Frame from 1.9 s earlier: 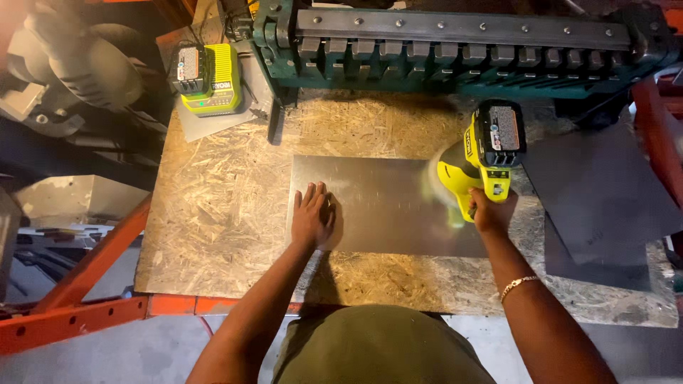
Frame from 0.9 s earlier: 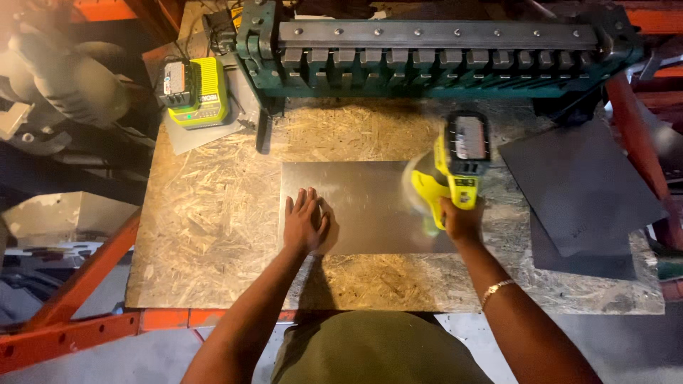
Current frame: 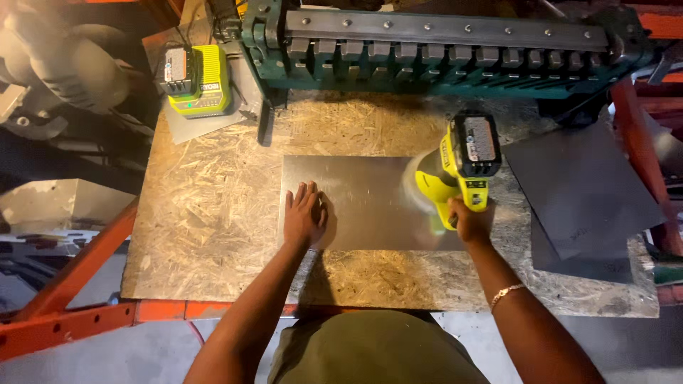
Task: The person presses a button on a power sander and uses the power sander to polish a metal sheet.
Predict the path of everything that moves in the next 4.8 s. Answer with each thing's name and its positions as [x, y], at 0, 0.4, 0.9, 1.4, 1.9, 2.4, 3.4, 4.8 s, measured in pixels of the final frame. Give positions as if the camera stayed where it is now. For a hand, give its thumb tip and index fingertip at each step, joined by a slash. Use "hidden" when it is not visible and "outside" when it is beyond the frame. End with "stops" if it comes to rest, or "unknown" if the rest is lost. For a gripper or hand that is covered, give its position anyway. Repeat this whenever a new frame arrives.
yellow-green cordless power sander: [459, 169] [475, 172] [508, 183] [439, 174] [409, 185] [441, 184] [495, 195] [403, 201]
right hand: [448, 204]/[456, 205] [461, 209]/[469, 217] [480, 218]/[490, 223] [423, 206]/[433, 208] [403, 222]/[413, 220] [435, 220]/[441, 227] [473, 229]/[483, 232] [402, 245]/[411, 238]

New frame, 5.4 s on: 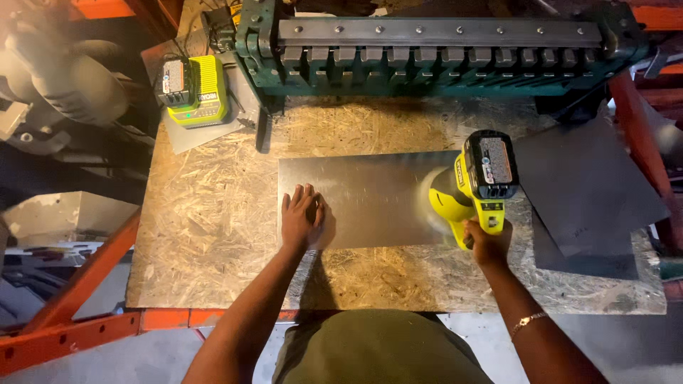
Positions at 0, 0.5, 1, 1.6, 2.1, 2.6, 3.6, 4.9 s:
yellow-green cordless power sander: [475, 186] [497, 204] [490, 210] [391, 215] [434, 196] [458, 195] [500, 202] [386, 192]
right hand: [463, 221]/[469, 226] [483, 239]/[488, 246] [480, 247]/[482, 253] [402, 258]/[405, 248] [432, 230]/[439, 232] [454, 229]/[461, 233] [488, 235]/[498, 246] [388, 228]/[401, 218]

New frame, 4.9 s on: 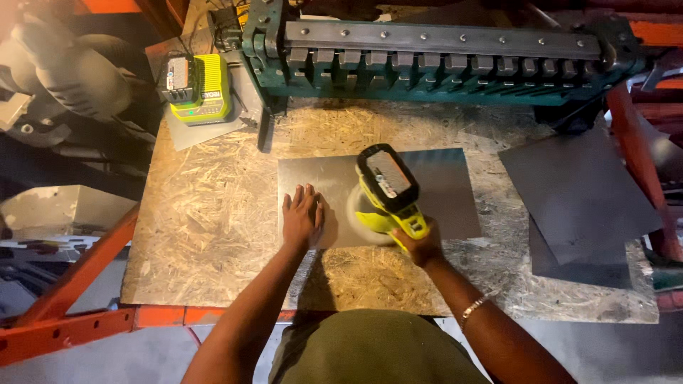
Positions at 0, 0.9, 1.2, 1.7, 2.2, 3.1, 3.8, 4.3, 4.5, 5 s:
yellow-green cordless power sander: [386, 195] [459, 170] [472, 177] [500, 172] [445, 163] [414, 170] [487, 171] [511, 178] [515, 182] [474, 172]
left hand: [321, 205]/[319, 195] [322, 212]/[319, 195] [323, 215]/[321, 197] [326, 217]/[323, 197] stops
right hand: [388, 230]/[401, 221] [451, 199]/[459, 205] [467, 211]/[476, 213] [481, 202]/[495, 205] [437, 189]/[449, 194] [417, 200]/[423, 205] [478, 200]/[488, 211] [494, 207]/[506, 214] [494, 212]/[508, 218] [465, 198]/[475, 201]

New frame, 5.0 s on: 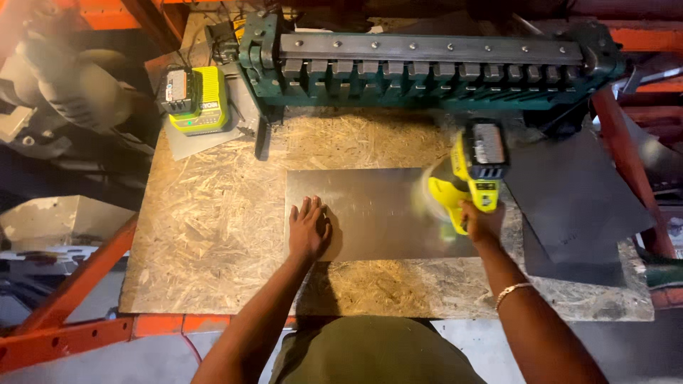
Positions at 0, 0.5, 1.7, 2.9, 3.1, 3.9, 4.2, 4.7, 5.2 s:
yellow-green cordless power sander: [467, 175] [399, 176] [444, 195] [398, 180] [387, 179] [369, 198] [414, 202] [482, 184] [441, 181]
left hand: [328, 224]/[326, 207] [328, 222]/[325, 207] [326, 218]/[319, 202] [326, 220]/[315, 198] [327, 217]/[318, 202] [325, 211]/[313, 195] [327, 211]/[317, 202] stops
right hand: [459, 201]/[469, 204] [395, 210]/[403, 213] [442, 230]/[449, 232] [393, 212]/[404, 215] [386, 213]/[395, 215] [375, 239]/[384, 229] [416, 236]/[425, 229] [468, 217]/[477, 226] [432, 219]/[441, 219]

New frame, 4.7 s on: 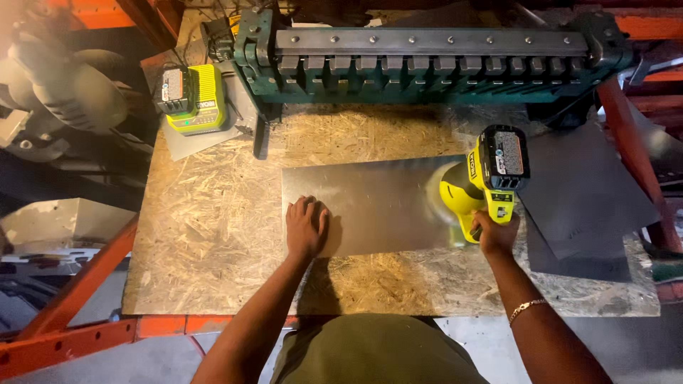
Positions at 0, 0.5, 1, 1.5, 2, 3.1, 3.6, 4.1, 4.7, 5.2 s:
yellow-green cordless power sander: [485, 181] [442, 179] [401, 184] [369, 201] [421, 207] [505, 208] [492, 211] [402, 212] [389, 224] [435, 214]
left hand: [327, 212]/[318, 205] [328, 213]/[319, 203] [322, 207]/[318, 202] [318, 207]/[317, 204] [319, 208]/[316, 203] [317, 222]/[314, 201] [318, 222]/[316, 201] [316, 221]/[317, 200] [319, 215]/[315, 200] [319, 222]/[315, 202]
right hand: [470, 215]/[479, 224] [434, 217]/[443, 217] [395, 220]/[404, 223] [374, 241]/[381, 233] [421, 250]/[431, 241] [498, 244]/[505, 249] [482, 247]/[489, 252] [404, 250]/[408, 238] [397, 267]/[404, 253] [434, 252]/[441, 256]

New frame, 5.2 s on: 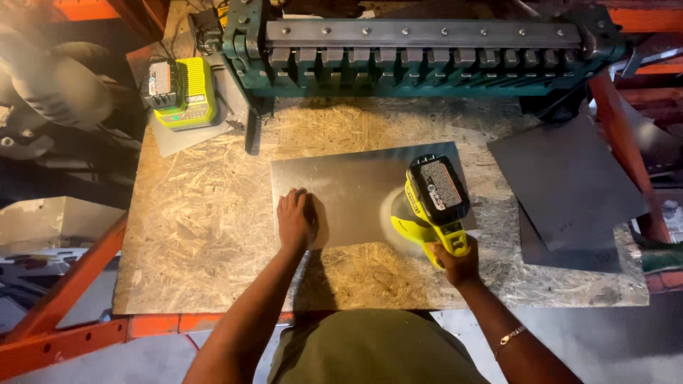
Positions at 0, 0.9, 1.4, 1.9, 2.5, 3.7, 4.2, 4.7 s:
yellow-green cordless power sander: [430, 207] [434, 200] [390, 215] [451, 212] [415, 208] [485, 211] [507, 206] [489, 178]
right hand: [430, 245]/[437, 249] [430, 237]/[436, 240] [395, 258]/[401, 249] [449, 250]/[455, 255] [413, 242]/[427, 243] [481, 240]/[492, 254] [496, 234]/[522, 236] [478, 207]/[491, 211]

